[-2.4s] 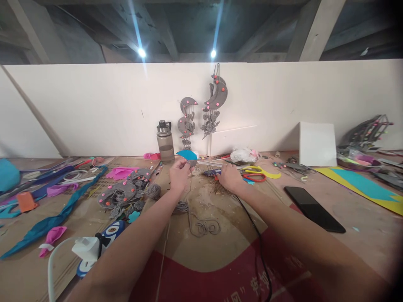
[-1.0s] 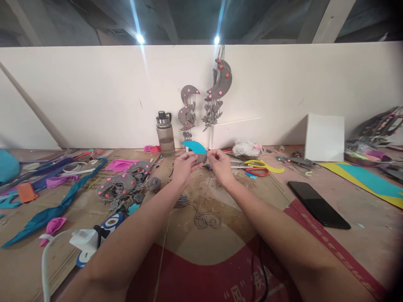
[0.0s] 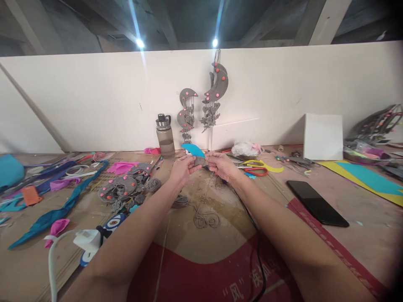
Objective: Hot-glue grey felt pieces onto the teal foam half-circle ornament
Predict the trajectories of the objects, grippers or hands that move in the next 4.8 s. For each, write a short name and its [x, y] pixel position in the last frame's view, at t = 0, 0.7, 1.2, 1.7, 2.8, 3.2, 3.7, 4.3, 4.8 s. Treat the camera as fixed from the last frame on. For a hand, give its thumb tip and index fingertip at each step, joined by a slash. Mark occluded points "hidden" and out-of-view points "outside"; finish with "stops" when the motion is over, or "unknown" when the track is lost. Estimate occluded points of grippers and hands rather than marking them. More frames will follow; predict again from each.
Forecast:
teal foam crescent partly wrapped in grey: [195, 152] [196, 153] [195, 155] [199, 154] [201, 163] [202, 161] [193, 154] [180, 155] [177, 155]
loose grey yarn strand: [205, 219] [205, 220] [205, 220] [204, 220] [205, 219] [205, 219] [207, 217] [214, 201] [206, 234]
left hand: [197, 157]/[194, 159] [196, 159]/[194, 157] [193, 159]/[194, 157] [201, 165]/[199, 160] [201, 162]/[202, 161] [201, 162]/[201, 162] [187, 156]/[185, 158] [173, 158]/[171, 159] [172, 159]/[171, 159]

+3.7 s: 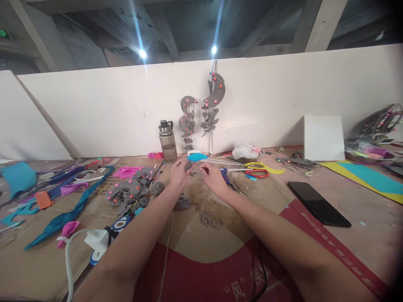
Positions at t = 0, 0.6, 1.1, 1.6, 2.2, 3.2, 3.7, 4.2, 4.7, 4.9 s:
teal foam crescent partly wrapped in grey: [195, 158] [182, 159] [180, 158] [185, 161] [187, 160] [194, 159] stops
blue hot glue gun: [224, 174] [224, 174] [224, 174] [215, 161] [209, 152] [206, 166] stops
loose grey yarn strand: [209, 218] [214, 201] [206, 230] [209, 239] stops
left hand: [188, 160]/[187, 161] [175, 162]/[174, 163] [174, 163]/[174, 163] [179, 164]/[179, 164] [181, 163]/[180, 164] [188, 162]/[186, 163] stops
right hand: [201, 169]/[199, 171] [213, 162]/[212, 167] [230, 237]/[224, 240] unknown

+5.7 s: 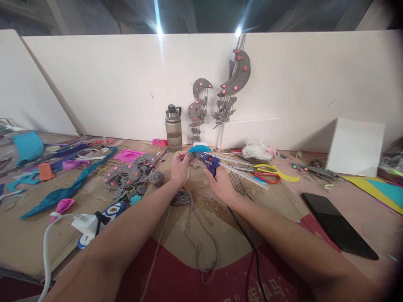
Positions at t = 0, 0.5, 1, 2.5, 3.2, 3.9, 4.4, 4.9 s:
teal foam crescent partly wrapped in grey: [198, 149] [195, 148] [194, 146] [205, 150] stops
blue hot glue gun: [212, 162] [212, 161] hidden [228, 174] stops
left hand: [191, 153]/[188, 154] [188, 151]/[186, 152] [186, 150]/[184, 152] [197, 153]/[195, 152] [199, 152]/[197, 152] [196, 151]/[195, 154] stops

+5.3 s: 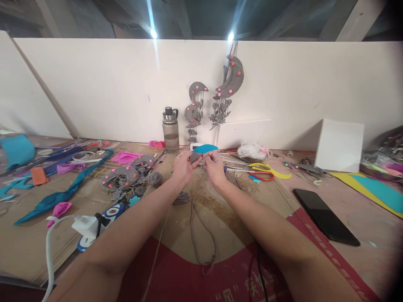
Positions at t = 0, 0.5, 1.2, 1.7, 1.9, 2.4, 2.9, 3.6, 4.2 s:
teal foam crescent partly wrapped in grey: [203, 150] [202, 150] [203, 150] [205, 149] [205, 147] [197, 151] [192, 148] [195, 148] [177, 148]
left hand: [193, 152]/[191, 154] [192, 154]/[190, 155] [193, 152]/[192, 152] [195, 151]/[193, 152] [202, 156]/[196, 153] [198, 157]/[199, 157] [198, 154]/[194, 155] [199, 153]/[195, 155] [180, 152]/[179, 152]
right hand: [204, 155]/[205, 158] [204, 155]/[204, 158] [205, 154]/[206, 158] [207, 153]/[207, 156] [207, 153]/[207, 156] [201, 156]/[198, 158] [204, 155]/[204, 155] [208, 152]/[206, 152] [193, 166]/[191, 170]

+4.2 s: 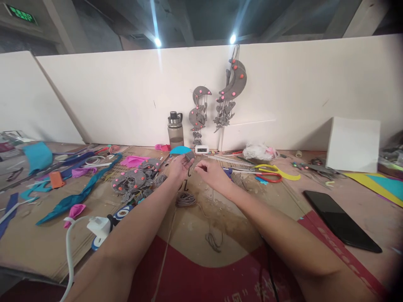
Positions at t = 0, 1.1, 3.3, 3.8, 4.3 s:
teal foam crescent partly wrapped in grey: [183, 151] [185, 157] [187, 157] stops
loose grey yarn strand: [213, 235] [193, 230] [178, 224] [191, 229] [192, 232]
left hand: [185, 155]/[184, 155] [188, 160]/[185, 163] [190, 161]/[187, 165] [191, 161]/[190, 165] [193, 160]/[189, 166]
right hand: [198, 168]/[196, 173] [190, 250]/[181, 240] [181, 232]/[175, 233] [218, 176]/[224, 175] [228, 179]/[230, 181]

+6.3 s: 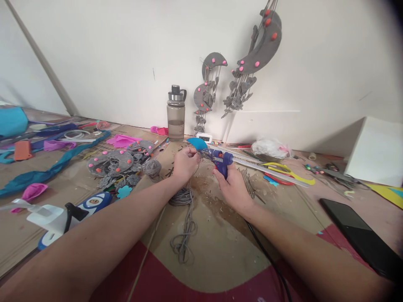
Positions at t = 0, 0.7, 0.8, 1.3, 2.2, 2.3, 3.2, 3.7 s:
blue hot glue gun: [222, 160] [223, 159] [224, 159] [225, 159] [233, 156] [235, 156] [227, 159] [228, 159]
right hand: [216, 170]/[216, 158] [218, 169]/[218, 160] [218, 169]/[218, 160] [220, 170]/[220, 157] [226, 164]/[227, 160] [226, 163]/[228, 161] [221, 169]/[221, 161] [221, 168]/[222, 160]

